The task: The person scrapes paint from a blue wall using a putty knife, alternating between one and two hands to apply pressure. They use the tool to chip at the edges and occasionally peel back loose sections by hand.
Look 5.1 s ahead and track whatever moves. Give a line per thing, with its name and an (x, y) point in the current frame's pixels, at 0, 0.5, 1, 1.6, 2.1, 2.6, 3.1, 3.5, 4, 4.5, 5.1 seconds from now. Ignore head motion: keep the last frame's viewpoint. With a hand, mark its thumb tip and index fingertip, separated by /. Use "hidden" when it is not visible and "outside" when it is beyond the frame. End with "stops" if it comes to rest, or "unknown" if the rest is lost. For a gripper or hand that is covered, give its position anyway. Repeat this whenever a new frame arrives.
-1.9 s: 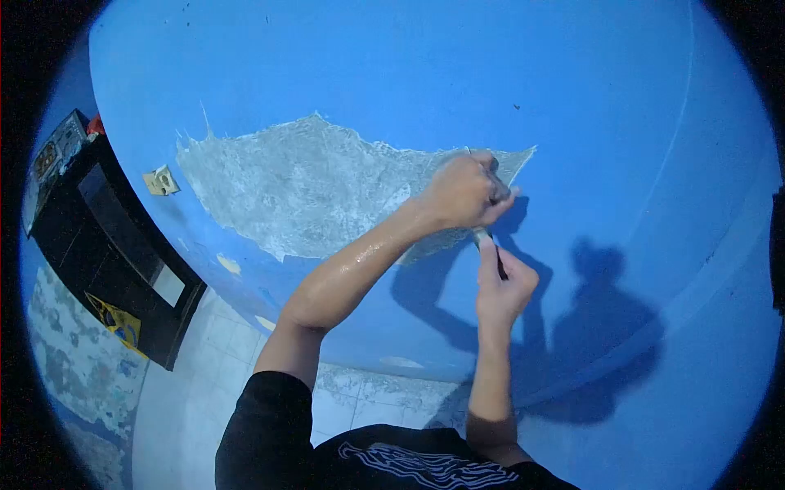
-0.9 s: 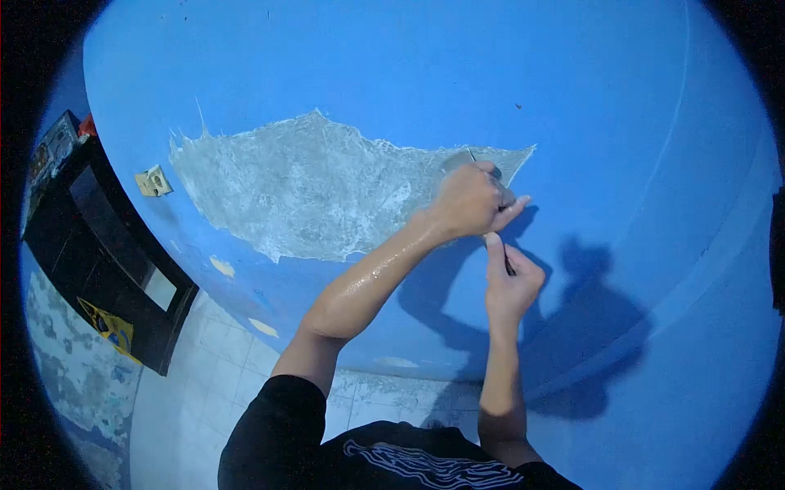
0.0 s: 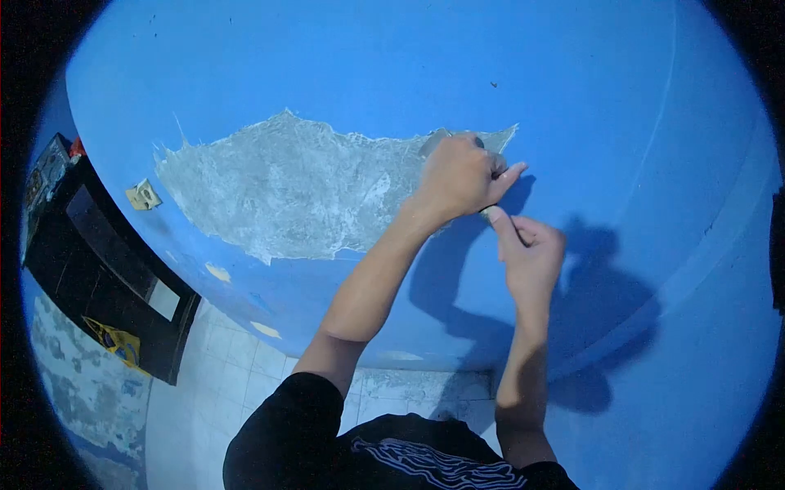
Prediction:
metal putty knife with black handle: (473, 194) (456, 197) (483, 180) (468, 191) (462, 181) (454, 203) (455, 194) (433, 210) (432, 207) (440, 201) (426, 206)
left hand: (517, 166)/(483, 176) (503, 187)/(466, 189) (516, 149)/(484, 169) (509, 173)/(473, 181) (498, 142)/(462, 169) (495, 191)/(459, 195) (492, 181)/(460, 187) (469, 214)/(441, 203) (455, 209)/(443, 198) (470, 196)/(446, 191) (448, 211)/(433, 200)
right hand: (496, 212)/(506, 241) (476, 225)/(471, 245) (508, 195)/(511, 210) (493, 209)/(495, 221) (487, 194)/(494, 202) (471, 232)/(469, 248) (479, 217)/(472, 231) (441, 241)/(427, 252) (439, 236)/(426, 248) (451, 230)/(440, 244) (430, 236)/(411, 252)

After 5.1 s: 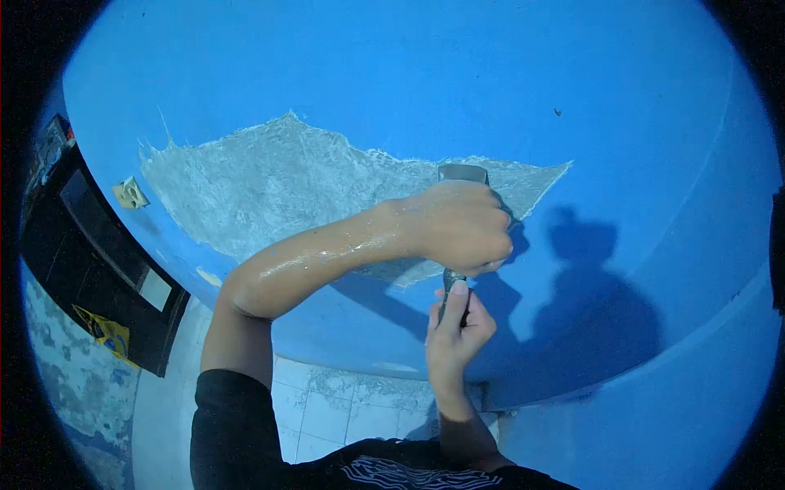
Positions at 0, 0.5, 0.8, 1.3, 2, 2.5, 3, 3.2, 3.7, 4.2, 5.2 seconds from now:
metal putty knife with black handle: (457, 247) (458, 245) (464, 245) (477, 241) (467, 245) (471, 245) (486, 243) (507, 233) (486, 232) (528, 241) (523, 310)
left hand: (484, 256)/(466, 241) (493, 255)/(473, 236) (494, 248)/(476, 233) (517, 246)/(495, 233) (491, 254)/(477, 240) (501, 263)/(480, 243) (514, 256)/(495, 235) (536, 249)/(512, 231) (419, 352)/(410, 352) (343, 480)/(336, 484) (379, 440)/(375, 443)
right hand: (459, 284)/(434, 298) (468, 283)/(445, 297) (468, 277)/(448, 292) (484, 274)/(477, 286) (468, 284)/(444, 299) (475, 280)/(451, 292) (492, 276)/(471, 290) (517, 264)/(508, 283) (526, 265)/(547, 268) (548, 281)/(582, 298) (545, 345)/(571, 354)

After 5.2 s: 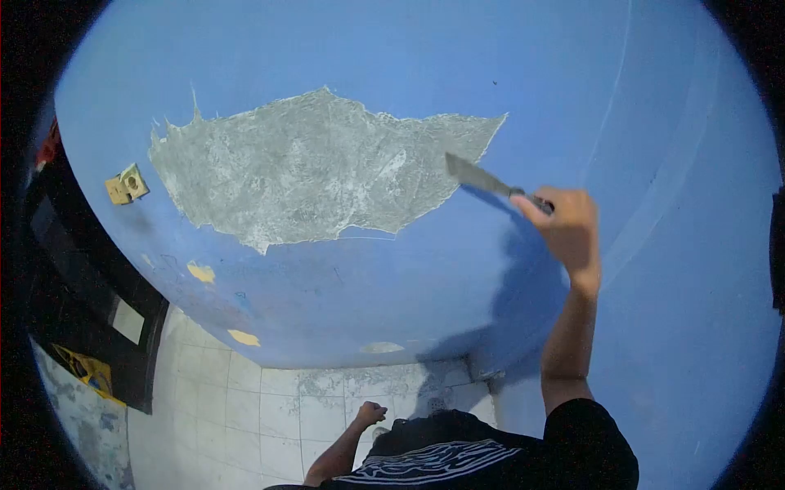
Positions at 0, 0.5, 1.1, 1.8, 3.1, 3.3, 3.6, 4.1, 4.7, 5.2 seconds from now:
metal putty knife with black handle: (497, 186) (437, 322) (423, 233) (450, 166) (451, 158) (458, 182) (447, 148) (471, 163) (471, 169) (463, 156)
left hand: (388, 407)/(385, 413) (433, 352)/(442, 357) (407, 258)/(409, 236) (443, 176)/(439, 172) (448, 162)/(437, 161) (454, 180)/(441, 180) (447, 166)/(440, 166) (462, 176)/(456, 178) (462, 176)/(454, 180) (453, 160)/(444, 169)
right hand: (516, 201)/(536, 212) (437, 342)/(429, 343) (450, 282)/(454, 256) (454, 328)/(454, 318) (463, 386)/(468, 381) (463, 379)/(467, 374) (462, 373)/(467, 369) (481, 383)/(485, 380) (464, 366)/(468, 362) (471, 386)/(476, 380)

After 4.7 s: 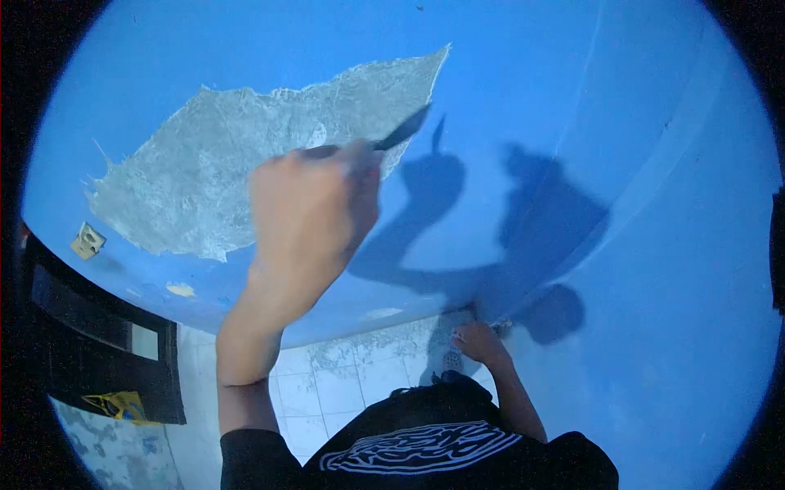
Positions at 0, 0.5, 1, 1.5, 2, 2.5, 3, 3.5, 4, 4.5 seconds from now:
metal putty knife with black handle: (380, 145) (353, 133) (417, 300) (401, 293) (380, 137) (395, 111) (409, 96) (384, 126) (430, 133) (365, 116)
left hand: (365, 159)/(356, 167) (335, 146)/(329, 162) (409, 300)/(404, 300) (325, 322)/(338, 313) (374, 421)/(367, 427) (376, 409)/(370, 413) (375, 405)/(374, 403) (375, 419)/(371, 414) (375, 419)/(369, 417) (365, 400)/(365, 403)
right hand: (455, 340)/(460, 334) (465, 361)/(470, 353) (435, 339)/(443, 315) (350, 335)/(378, 306) (245, 185)/(288, 167) (300, 172)/(333, 158) (309, 158)/(341, 149) (301, 159)/(334, 149) (361, 137)/(387, 145) (274, 147)/(312, 140)

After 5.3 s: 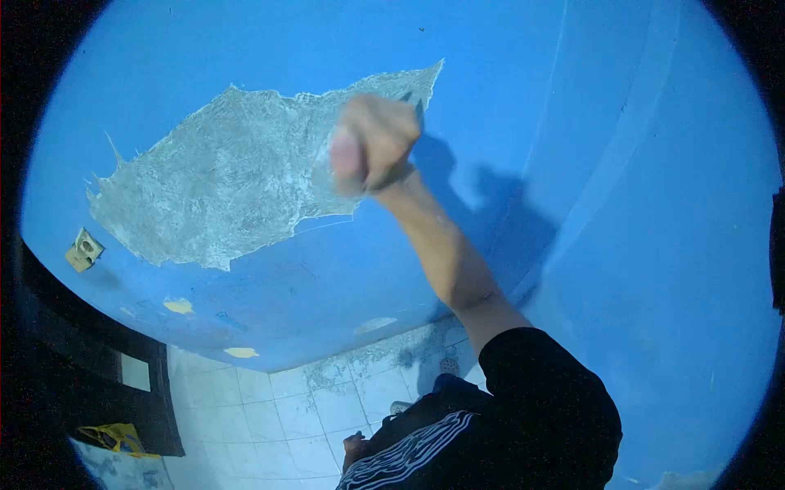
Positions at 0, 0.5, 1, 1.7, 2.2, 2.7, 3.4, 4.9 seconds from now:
metal putty knife with black handle: (388, 120) (392, 125) (396, 123) (401, 124) (413, 120) (439, 177) (390, 355) (345, 267)
right hand: (335, 132)/(353, 136) (339, 122)/(361, 129) (339, 145)/(359, 139) (342, 150)/(361, 143) (366, 130)/(382, 129) (417, 173)/(422, 177) (382, 396)/(379, 380) (429, 150)/(428, 111)

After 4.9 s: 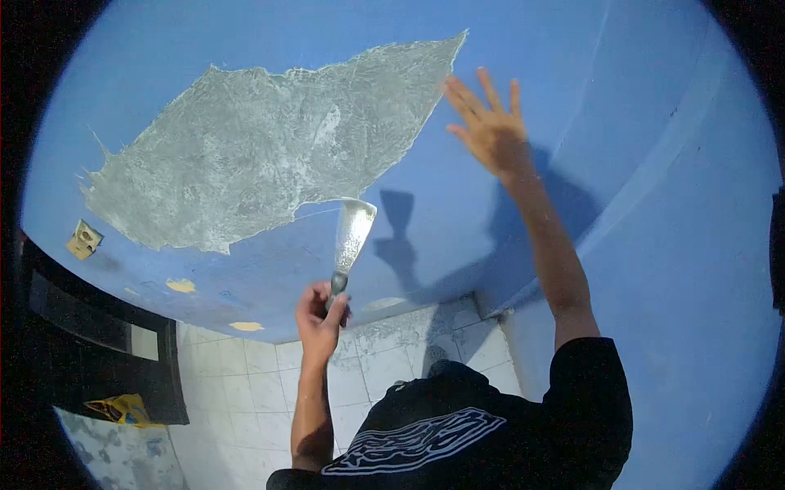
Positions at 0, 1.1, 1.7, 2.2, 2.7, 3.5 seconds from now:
metal putty knife with black handle: (343, 263) (421, 132) (410, 129) (416, 127) (400, 127) (405, 131)
left hand: (342, 291)/(339, 295) (414, 165)/(421, 148) (404, 153)/(390, 165) (407, 151)/(388, 161) (397, 151)/(376, 161) (409, 150)/(386, 169)
right hand: (446, 135)/(446, 89) (695, 362)/(716, 372) (694, 366)/(712, 373) stops

